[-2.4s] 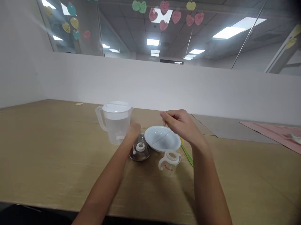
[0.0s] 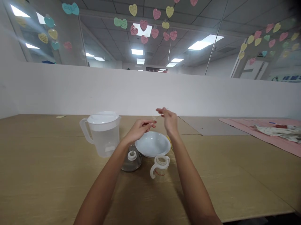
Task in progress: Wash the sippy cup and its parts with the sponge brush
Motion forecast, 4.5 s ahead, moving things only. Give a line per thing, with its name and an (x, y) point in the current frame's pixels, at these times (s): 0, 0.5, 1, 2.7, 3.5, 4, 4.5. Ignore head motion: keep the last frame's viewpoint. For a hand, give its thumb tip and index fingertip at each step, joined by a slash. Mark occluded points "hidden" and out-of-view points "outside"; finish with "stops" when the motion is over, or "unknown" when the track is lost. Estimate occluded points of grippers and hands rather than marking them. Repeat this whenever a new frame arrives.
white screw collar ring: (132, 156) (132, 156) (132, 156) hidden (131, 133) (150, 132) (155, 123)
silicone nipple with weighted straw: (154, 120) (155, 127) (151, 125) (156, 131) (156, 147) (156, 135) (156, 122)
thin wire straw brush: (159, 116) (157, 128) (156, 142) stops
left hand: (155, 124)/(158, 126) (152, 129)/(154, 132) (150, 129)/(150, 130) unknown
right hand: (163, 108)/(157, 111) (178, 115)/(173, 120) unknown

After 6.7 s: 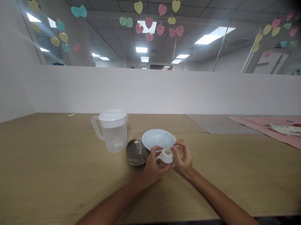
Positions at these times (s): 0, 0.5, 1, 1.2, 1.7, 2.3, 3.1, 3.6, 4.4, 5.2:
clear dome cap: (140, 146) (140, 146) (140, 146) (140, 146) (141, 145) (154, 140) (165, 151) stops
left hand: (170, 166)/(163, 150) (168, 164)/(164, 152) (169, 163)/(160, 147) (169, 163)/(160, 147) (142, 144)/(143, 135) (153, 145)/(150, 137) (164, 155)/(167, 145) (164, 155)/(165, 147) (164, 163)/(162, 144) (169, 166)/(164, 149)
right hand: (175, 149)/(176, 144) (170, 153)/(167, 143) (166, 155)/(161, 150) (162, 154)/(163, 150) (164, 156)/(165, 146) (162, 156)/(168, 142) (162, 157)/(164, 143) (162, 155)/(164, 144) (163, 161)/(170, 144) (167, 157)/(170, 145)

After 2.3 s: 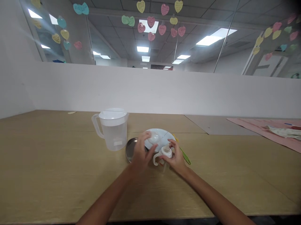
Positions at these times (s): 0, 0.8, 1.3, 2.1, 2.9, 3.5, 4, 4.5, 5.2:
clear dome cap: (153, 138) (164, 149) (164, 150) (164, 148) (165, 150) (165, 148) (175, 149) hidden hidden
left hand: (153, 144)/(149, 135) (163, 154)/(165, 144) (163, 154)/(164, 145) (163, 162)/(161, 143) (168, 165)/(162, 148) (165, 162)/(162, 147) (170, 167)/(164, 146) (168, 164)/(163, 146) (167, 163)/(164, 147)
right hand: (160, 155)/(167, 141) (161, 155)/(163, 142) (161, 154)/(163, 143) (161, 160)/(169, 143) (166, 156)/(169, 144) (161, 154)/(168, 144) (170, 155)/(174, 142) (170, 148)/(164, 145) (162, 154)/(163, 146)

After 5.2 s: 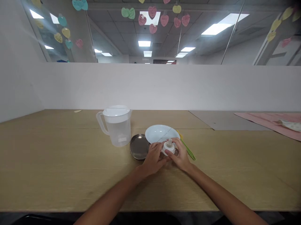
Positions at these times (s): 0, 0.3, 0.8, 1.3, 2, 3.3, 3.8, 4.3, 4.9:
white screw collar ring: (169, 148) (169, 148) (168, 148) (172, 144) (179, 117) (166, 114) (166, 117) (159, 128) (155, 136)
silicone nipple with weighted straw: (169, 143) (170, 142) (169, 144) (173, 141) (181, 115) (168, 112) (171, 115) (169, 130) (166, 137)
left hand: (171, 158)/(168, 143) (170, 158)/(167, 141) (171, 159)/(165, 141) (172, 159)/(167, 141) (171, 159)/(167, 143) (171, 116)/(168, 109) (172, 119)/(169, 115) (154, 140)/(152, 136) (118, 102)/(118, 100)
right hand: (166, 150)/(167, 142) (169, 151)/(165, 143) (173, 146)/(171, 134) (169, 148)/(169, 138) (175, 117)/(178, 113) (165, 111)/(164, 110) (169, 109)/(167, 113) (171, 135)/(169, 131) (176, 122)/(175, 121)

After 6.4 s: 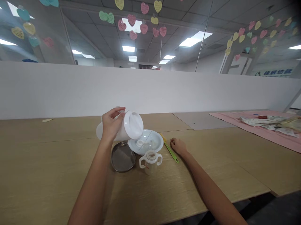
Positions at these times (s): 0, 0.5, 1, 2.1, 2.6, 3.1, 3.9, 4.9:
translucent lidded pitcher: (122, 127) (119, 128) (116, 125) (105, 131) (97, 136) (91, 140) stops
yellow sponge brush with green handle: (170, 149) (170, 149) (170, 149) (170, 149) (170, 149) (170, 151) (170, 135) (161, 135)
silicone nipple with weighted straw: (151, 144) (151, 144) (151, 144) (151, 144) (151, 144) (151, 144) hidden (146, 122)
left hand: (125, 113)/(124, 109) (129, 115)/(131, 110) (125, 113)/(128, 110) (97, 109)/(90, 105) unknown
right hand: (172, 142)/(172, 143) (172, 142)/(172, 143) (172, 142)/(172, 143) (172, 143)/(172, 143) (172, 143)/(171, 144) (163, 145)/(168, 149) (170, 136)/(170, 138) (163, 139)/(161, 137)

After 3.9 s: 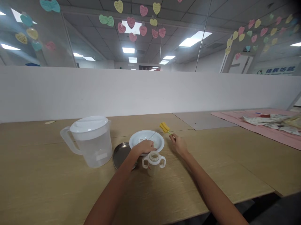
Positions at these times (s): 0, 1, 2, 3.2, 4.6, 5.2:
yellow sponge brush with green handle: (171, 136) (162, 136) (164, 133) (167, 132) (164, 136) (163, 137)
silicone nipple with weighted straw: hidden (147, 123) (148, 126) hidden (126, 157) (126, 157)
clear dome cap: hidden hidden hidden hidden (155, 130) (135, 143)
left hand: (156, 150)/(153, 151) (150, 123)/(151, 123) (149, 127)/(148, 125) unknown
right hand: (171, 136)/(171, 138) (164, 140)/(162, 137) (168, 138)/(164, 131) (170, 136)/(168, 133) (164, 140)/(163, 141) (164, 140)/(165, 141)

